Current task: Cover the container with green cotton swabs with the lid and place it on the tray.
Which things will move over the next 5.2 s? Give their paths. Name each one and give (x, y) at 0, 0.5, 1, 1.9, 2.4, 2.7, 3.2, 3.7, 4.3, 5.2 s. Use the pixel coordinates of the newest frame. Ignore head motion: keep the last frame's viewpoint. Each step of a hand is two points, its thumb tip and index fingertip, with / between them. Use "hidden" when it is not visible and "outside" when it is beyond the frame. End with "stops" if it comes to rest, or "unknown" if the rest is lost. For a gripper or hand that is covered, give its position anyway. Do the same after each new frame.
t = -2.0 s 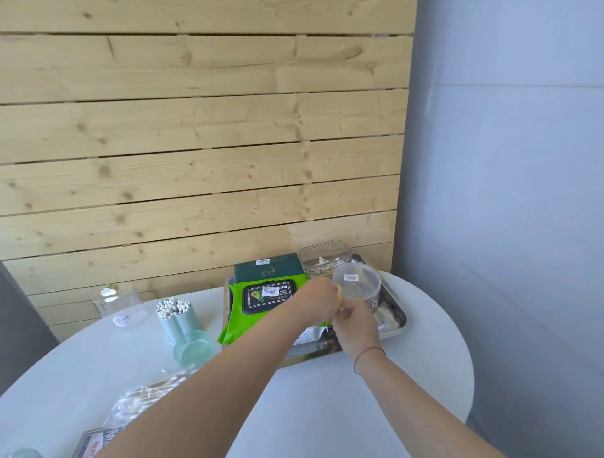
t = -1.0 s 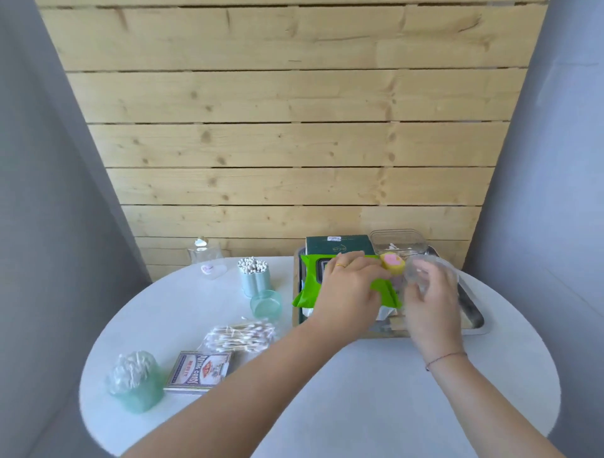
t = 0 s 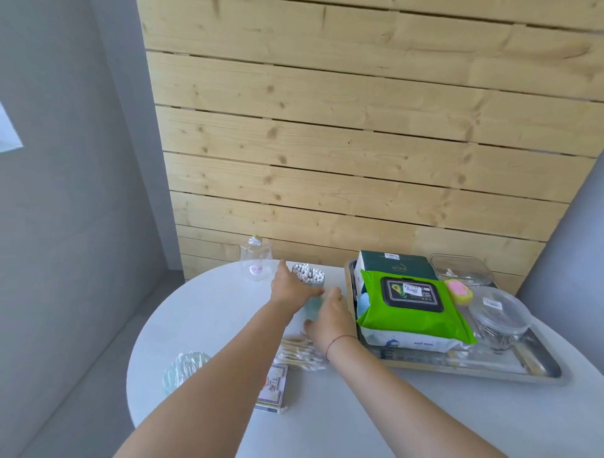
translucent green lid: (314, 306) (259, 344) (195, 367) (184, 379) (264, 367) (380, 413) (461, 352) (513, 344) (500, 326) (484, 322)
green cotton swab container: (186, 372) (186, 372) (192, 387) (193, 392) (264, 380) (357, 434) (439, 373) (485, 361) (499, 344) (481, 343)
left hand: (324, 288)/(282, 261) (184, 388)/(181, 302) (206, 414)/(202, 368) (207, 418)/(197, 382) (288, 428)/(289, 375) outside/(375, 452) (478, 398)/(457, 360) (523, 389)/(479, 346) (540, 401)/(497, 338) (490, 392)/(509, 369)
right hand: (308, 318)/(326, 297) (241, 384)/(247, 324) (182, 401)/(191, 341) (183, 407)/(167, 357) (258, 398)/(231, 328) (364, 435)/(326, 362) (424, 348)/(431, 318) (478, 345)/(472, 306) (473, 337)/(497, 311) (481, 343)/(494, 345)

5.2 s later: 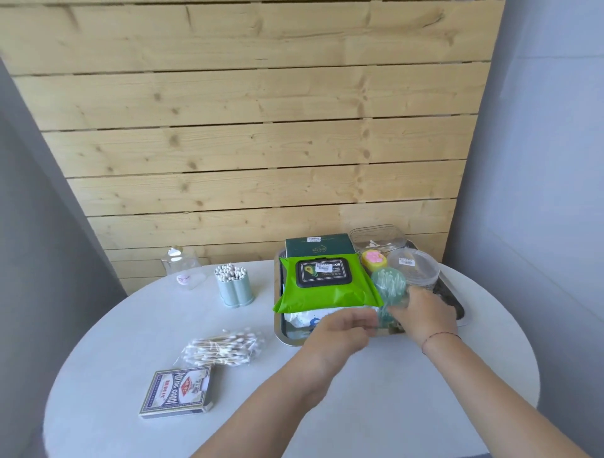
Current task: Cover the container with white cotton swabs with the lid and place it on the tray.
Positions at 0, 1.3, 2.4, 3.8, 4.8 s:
clear plastic lid with knob: (181, 267) (186, 227) (224, 253) (202, 272) (437, 281)
pale blue container of white cotton swabs: (234, 285) (234, 285) (232, 283) (202, 281) (437, 295)
left hand: (366, 346)/(387, 322) (198, 289)/(179, 263) (233, 284)/(229, 262) (218, 303)/(201, 286) (449, 323)/(426, 290)
right hand: (391, 302)/(405, 301) (169, 228)/(182, 204) (213, 263)/(226, 236) (188, 292)/(213, 258) (424, 295)/(441, 284)

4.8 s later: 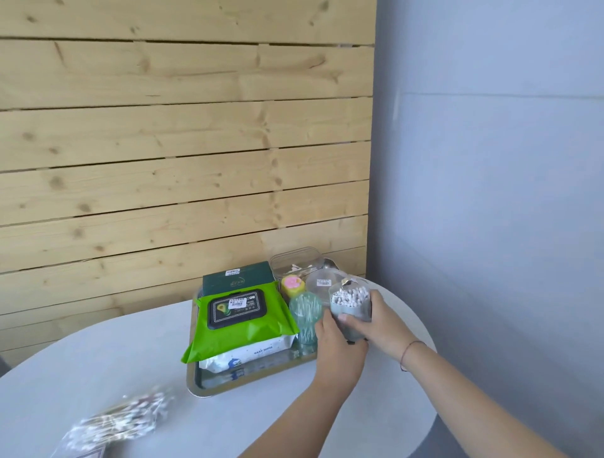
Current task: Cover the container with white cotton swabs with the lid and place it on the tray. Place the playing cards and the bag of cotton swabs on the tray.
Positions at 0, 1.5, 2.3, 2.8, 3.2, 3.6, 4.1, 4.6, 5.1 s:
box of playing cards: outside outside (138, 421) (233, 368) (228, 370) stops
clear bag of cotton swabs: (118, 421) (118, 421) (118, 421) (118, 421) (118, 421) (114, 430) outside (303, 342) (302, 346)
left hand: (362, 339)/(342, 309) (150, 407)/(167, 380) outside/(101, 409) (221, 392)/(218, 349) (218, 399)/(210, 358) (128, 437)/(129, 398) outside/(129, 443) (280, 377)/(285, 349) (291, 422)/(291, 369)
right hand: (338, 315)/(355, 301) (192, 379)/(191, 361) (156, 421)/(162, 410) (255, 366)/(249, 341) (248, 381)/(248, 342) (124, 429)/(113, 400) outside/(154, 455) (320, 341)/(311, 326) (324, 364)/(314, 345)

